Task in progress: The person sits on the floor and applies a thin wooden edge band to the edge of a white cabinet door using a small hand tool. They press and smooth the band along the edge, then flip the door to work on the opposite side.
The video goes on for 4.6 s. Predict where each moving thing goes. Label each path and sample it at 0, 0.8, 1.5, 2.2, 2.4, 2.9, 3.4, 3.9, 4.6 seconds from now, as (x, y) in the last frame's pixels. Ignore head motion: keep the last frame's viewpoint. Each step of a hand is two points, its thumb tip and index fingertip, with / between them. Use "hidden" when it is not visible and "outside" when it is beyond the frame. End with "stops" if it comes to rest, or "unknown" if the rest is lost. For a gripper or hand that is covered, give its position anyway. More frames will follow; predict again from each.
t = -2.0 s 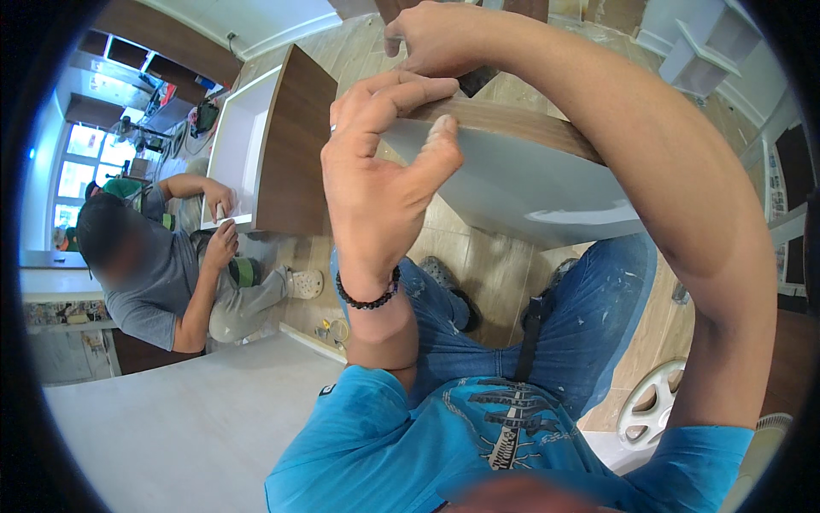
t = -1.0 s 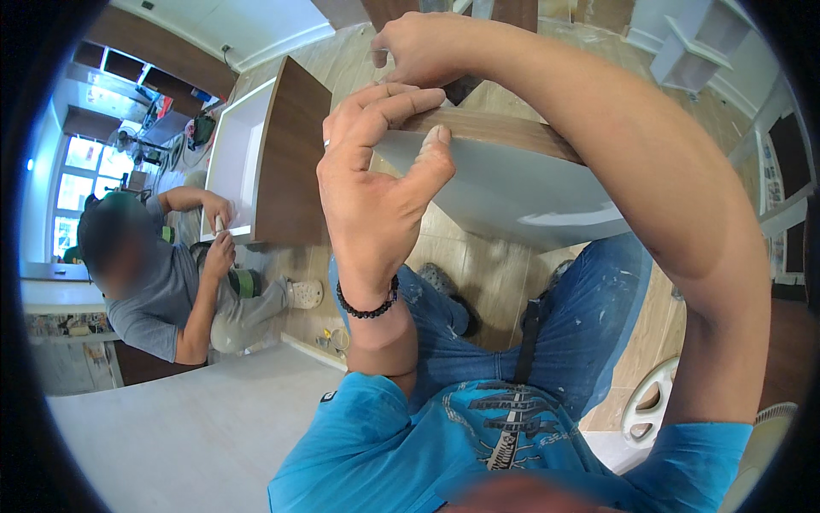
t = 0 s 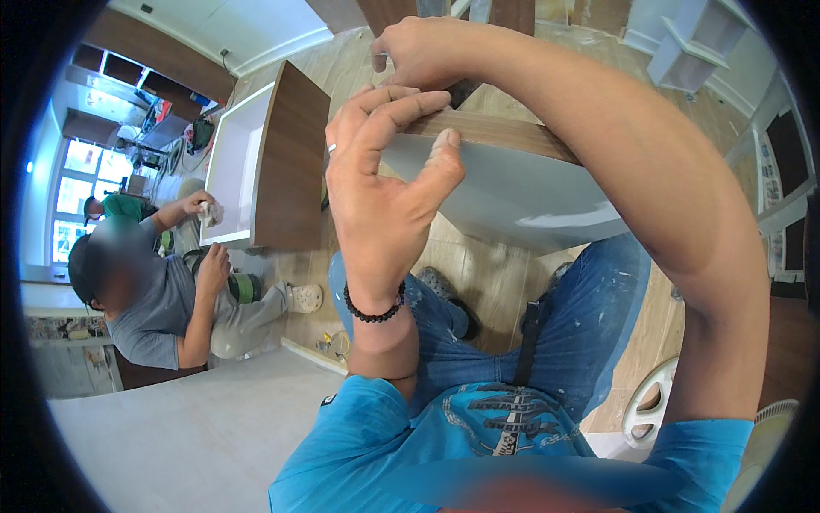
white cabinet door with brown wood face: (519, 182) (507, 161) (526, 148) (543, 163) (515, 153) (497, 167) (506, 162) (507, 163) (524, 168)
black-handled putty knife: (464, 91) (475, 58) (454, 34) (431, 11) (430, 13) (434, 19) (426, 18) hidden hidden
left hand: (461, 144)/(444, 103) (276, 120)/(306, 118) (369, 97)/(347, 72) (480, 111)/(438, 70) (339, 100)/(351, 91) (395, 96)/(424, 77) (422, 132)/(432, 117) (416, 138)/(424, 118) (423, 164)/(424, 148)
right hand: (388, 97)/(390, 63) (406, 64)/(412, 41) (420, 52)/(422, 40) (423, 48)/(419, 37) (418, 52)/(421, 37) (434, 51)/(426, 39) (421, 52)/(428, 38) (417, 56)/(421, 38) (409, 67)/(416, 48)

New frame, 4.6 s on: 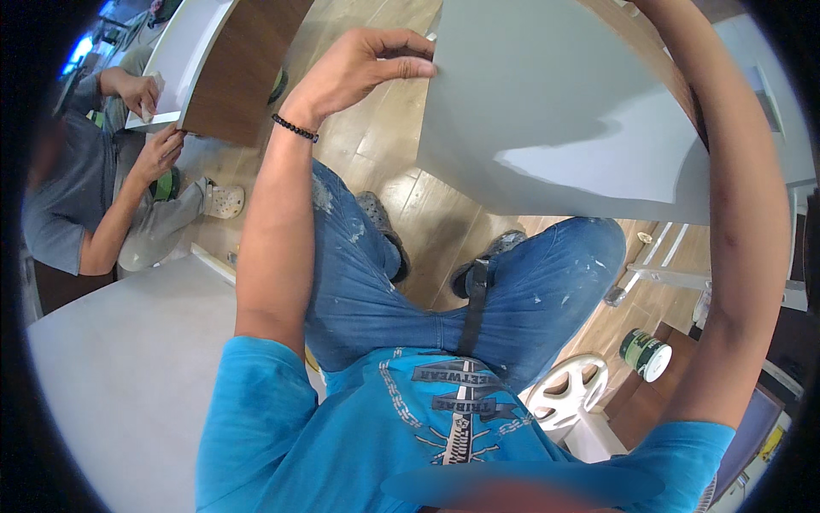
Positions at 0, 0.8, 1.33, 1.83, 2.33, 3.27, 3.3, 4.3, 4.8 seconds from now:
white cabinet door with brown wood face: (551, 122) (552, 108) (542, 110) (531, 116) (512, 138) (574, 257) (573, 259) (560, 272) (560, 272)
black-handled putty knife: hidden hidden hidden hidden outside (751, 241) (753, 241) (760, 273) (762, 272)
left hand: (431, 70)/(435, 55) (443, 93)/(441, 79) (428, 132)/(431, 114) (414, 151)/(419, 134) (434, 143)/(427, 123) (532, 280)/(544, 251) (529, 284)/(543, 253) (440, 290)/(438, 259) (443, 293)/(453, 265)
right hand: outside outside outside outside outside (749, 179)/(742, 143) (755, 182)/(747, 144) (788, 240)/(780, 208) (789, 225)/(779, 200)

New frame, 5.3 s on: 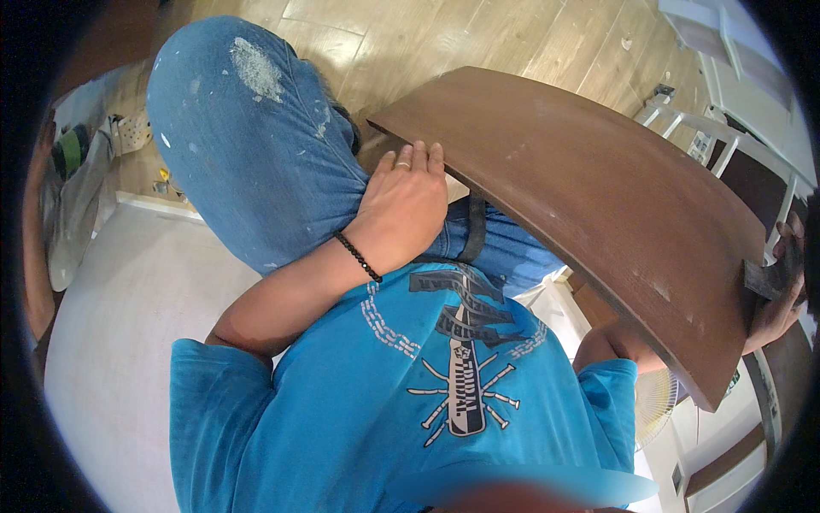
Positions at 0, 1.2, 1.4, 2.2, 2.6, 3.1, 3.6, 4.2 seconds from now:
black-handled putty knife: (773, 276) (776, 257) (774, 255) (772, 259) stops
left hand: (427, 190)/(438, 147) (459, 235)/(481, 179) (444, 220)/(466, 169) (453, 198)/(476, 172) (454, 196)/(480, 173) (452, 197)/(480, 172) (450, 205)/(482, 170) (457, 228)/(492, 190)

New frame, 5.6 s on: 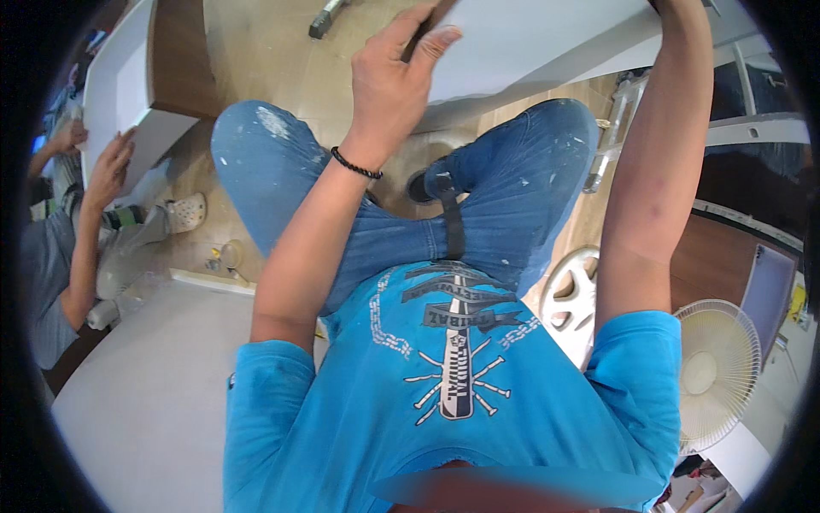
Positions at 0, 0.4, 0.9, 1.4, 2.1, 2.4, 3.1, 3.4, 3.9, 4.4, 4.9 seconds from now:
white cabinet door with brown wood face: (532, 45) (481, 35) (438, 26) (424, 25) (465, 34) (455, 35) (455, 30) (452, 31) (456, 32) (463, 36) (467, 29)
black-handled putty knife: hidden hidden hidden hidden (679, 103) (636, 82) (625, 80) (625, 77) (627, 79) (653, 95) (687, 118)
left hand: (451, 34)/(437, 5) (379, 23)/(377, 11) (334, 18)/(345, 30) (315, 20)/(332, 25) (319, 19)/(336, 28) (322, 15)/(337, 25) (333, 17)/(345, 15) stops
right hand: outside outside outside outside (674, 37)/(679, 28) (631, 37)/(636, 24) (620, 30)/(631, 21) (621, 27)/(632, 18) (622, 28)/(632, 19) (651, 54)/(648, 28) (676, 56)/(681, 44)

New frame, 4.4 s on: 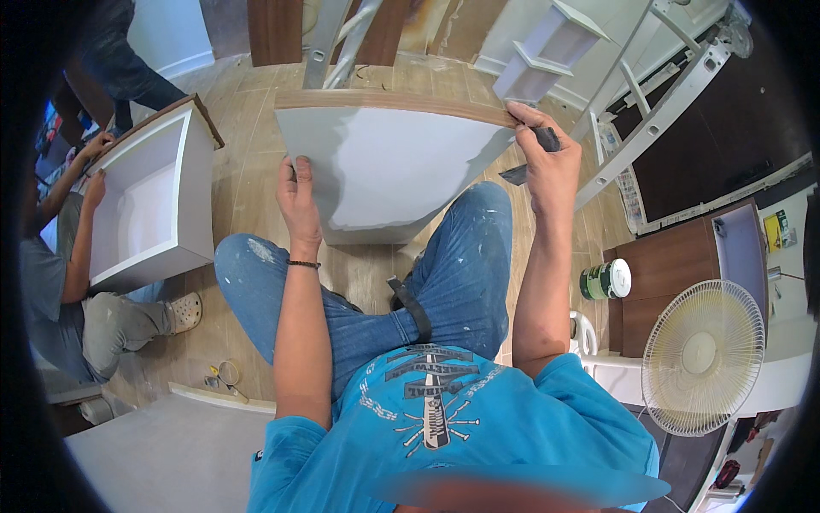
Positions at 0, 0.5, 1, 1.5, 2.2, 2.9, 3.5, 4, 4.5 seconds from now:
white cabinet door with brown wood face: (391, 164) (391, 160) (373, 157) (371, 159) (366, 166) (367, 167) (380, 156) (369, 158) (369, 176)
black-handled putty knife: (530, 156) (552, 159) (497, 116) (356, 44) (299, 66) (299, 66) (327, 38) (339, 80) (322, 100)
left hand: (301, 160)/(313, 159) (304, 159)/(310, 155) (309, 157)/(316, 153) (309, 153)/(315, 149) (314, 154)/(317, 148) (314, 154)/(318, 149) (314, 154)/(316, 148) (279, 114)/(280, 88) (261, 131)/(265, 112)
right hand: (519, 127)/(514, 107) (529, 120)/(531, 108) (455, 90)/(463, 88) (323, 71)/(317, 57) (281, 102)/(284, 94) (278, 103)/(288, 92) (300, 65)/(303, 58) (337, 97)/(328, 84) (328, 112)/(328, 106)

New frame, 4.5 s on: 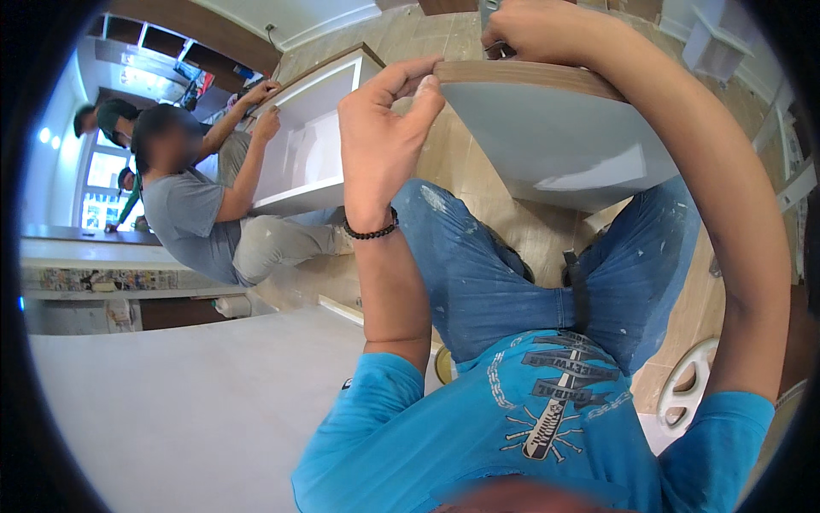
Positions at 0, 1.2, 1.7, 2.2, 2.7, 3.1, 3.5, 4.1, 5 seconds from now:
black-handled putty knife: (501, 50) (490, 48) (487, 48) (477, 48) (477, 49) (477, 49) (477, 52) (472, 56) (479, 51)
left hand: (431, 81)/(434, 60) (423, 80)/(430, 62) (469, 76)/(466, 57) (468, 77)/(469, 62) (462, 81)/(465, 63) (466, 82)/(469, 60) (460, 84)/(464, 66) (460, 85)/(466, 73) (429, 55)/(442, 57)
right hand: (509, 63)/(509, 56) (506, 60)/(505, 52) (504, 60)/(502, 52) (497, 64)/(491, 54) (498, 67)/(493, 54) (495, 69)/(491, 53) (498, 68)/(486, 52) (491, 65)/(482, 56) (502, 68)/(493, 55)

